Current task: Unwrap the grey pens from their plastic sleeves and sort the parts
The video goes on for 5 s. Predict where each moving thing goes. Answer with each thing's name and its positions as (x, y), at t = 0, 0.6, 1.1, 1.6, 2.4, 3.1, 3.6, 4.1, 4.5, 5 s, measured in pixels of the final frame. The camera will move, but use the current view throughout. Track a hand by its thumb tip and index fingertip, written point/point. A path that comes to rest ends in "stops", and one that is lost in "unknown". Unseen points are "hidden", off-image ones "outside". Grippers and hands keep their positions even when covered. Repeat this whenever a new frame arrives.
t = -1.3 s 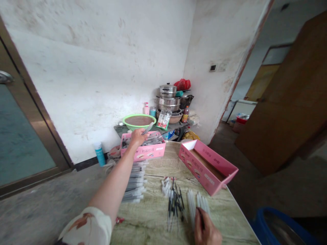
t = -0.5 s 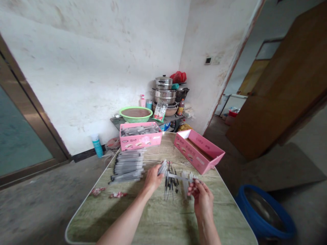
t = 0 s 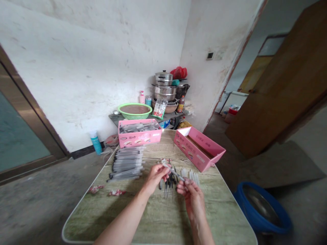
grey pen with black tip: hidden (159, 200) (159, 200) (162, 202) (179, 173) (177, 181) (172, 177) (168, 177) stops
left hand: (169, 168)/(171, 167) (163, 165)/(165, 164) (138, 123)/(137, 126) (158, 149)/(159, 146) (176, 181)/(180, 181) (170, 179)/(173, 176) (166, 168)/(168, 169) (164, 165)/(165, 168) stops
right hand: (185, 181)/(185, 180) (180, 184)/(175, 193) (178, 185)/(173, 192) (178, 199)/(174, 196) (178, 180)/(178, 188) (189, 177)/(188, 191) (182, 181)/(176, 191) (172, 186)/(173, 195) (173, 185)/(173, 192) (175, 185)/(170, 192)

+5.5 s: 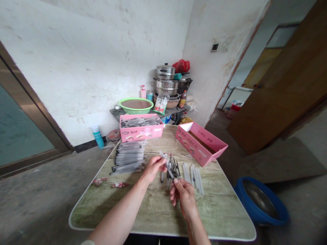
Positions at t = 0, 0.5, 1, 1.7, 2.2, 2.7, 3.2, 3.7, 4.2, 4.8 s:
grey pen with black tip: (170, 171) (168, 167) (167, 168) (167, 173) (168, 182) (122, 169) stops
left hand: (166, 160)/(167, 163) (164, 158)/(164, 160) (165, 158)/(169, 159) (163, 156)/(165, 160) (163, 156)/(165, 159) (160, 152)/(162, 155) (168, 159)/(168, 162) (164, 155)/(165, 158) (164, 158)/(162, 156) (160, 160)/(161, 160)
right hand: (176, 179)/(173, 186) (184, 176)/(184, 179) (174, 177)/(167, 184) (171, 178)/(164, 184) (170, 178)/(162, 182) (171, 184)/(171, 195) (172, 180)/(169, 187) (180, 176)/(179, 175) (192, 181)/(192, 187) (162, 180)/(165, 180)

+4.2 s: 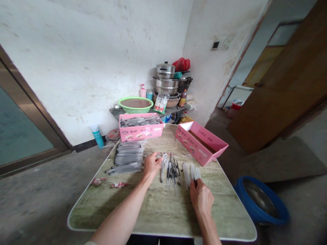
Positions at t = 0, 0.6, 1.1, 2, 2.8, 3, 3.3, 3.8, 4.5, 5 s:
left hand: (164, 158)/(162, 155) (160, 159)/(161, 160) (162, 154)/(164, 159) (161, 154)/(163, 158) (162, 154)/(163, 158) (162, 154)/(163, 158) (162, 155)/(164, 158) (161, 153)/(161, 157) (158, 152)/(159, 154) (161, 154)/(163, 156)
right hand: (192, 181)/(193, 187) (162, 180)/(165, 180) (165, 178)/(167, 184) (169, 177)/(164, 184) (170, 178)/(166, 184) (169, 179)/(168, 185) (169, 179)/(169, 187) (171, 181)/(175, 187) (172, 181)/(173, 194) (183, 180)/(183, 188)

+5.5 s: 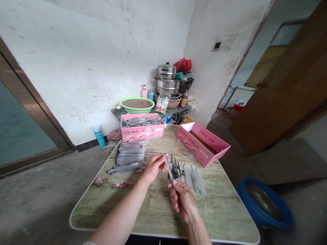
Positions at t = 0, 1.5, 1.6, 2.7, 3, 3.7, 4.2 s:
translucent pen barrel: (169, 169) (172, 172) (172, 175) (203, 177) (202, 178) (200, 179) (203, 181)
thin black pen refill: hidden hidden hidden hidden (176, 171) (171, 168) (168, 172)
left hand: (166, 157)/(169, 161) (170, 160)/(172, 165) (170, 161)/(172, 165) (173, 170)/(172, 173) (178, 176)/(173, 174) (169, 170)/(168, 174) (164, 168)/(164, 173)
right hand: (175, 180)/(169, 186) (173, 182)/(172, 190) (175, 180)/(168, 187) (203, 187)/(197, 186) (202, 188)/(196, 188) (202, 189)/(194, 188) (198, 190)/(196, 197)

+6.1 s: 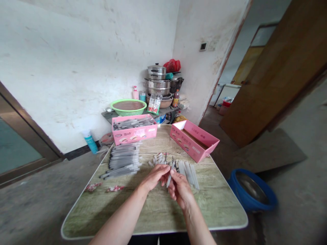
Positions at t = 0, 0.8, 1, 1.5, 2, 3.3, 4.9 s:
left hand: (168, 166)/(174, 172) (156, 158)/(156, 157) (156, 158)/(156, 157) (164, 161)/(163, 161) (166, 162)/(164, 162) stops
right hand: (173, 170)/(169, 181) (178, 183)/(175, 183) (176, 185)/(174, 186) (179, 175)/(178, 173) (178, 175)/(177, 173) (180, 174)/(177, 180) (179, 175)/(176, 181)

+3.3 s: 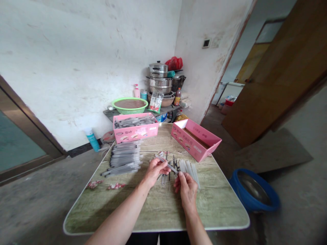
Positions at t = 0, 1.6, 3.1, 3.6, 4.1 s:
grey translucent pen: (170, 166) (170, 167) (181, 167) (177, 168) (167, 167)
left hand: (168, 162)/(166, 162) (168, 162)/(166, 162) (154, 163)/(154, 162) (155, 159)/(155, 159) (154, 154)/(153, 153)
right hand: (181, 173)/(178, 180) (180, 174)/(177, 181) (186, 175)/(181, 177) (182, 175)/(179, 184) (176, 177)/(175, 188)

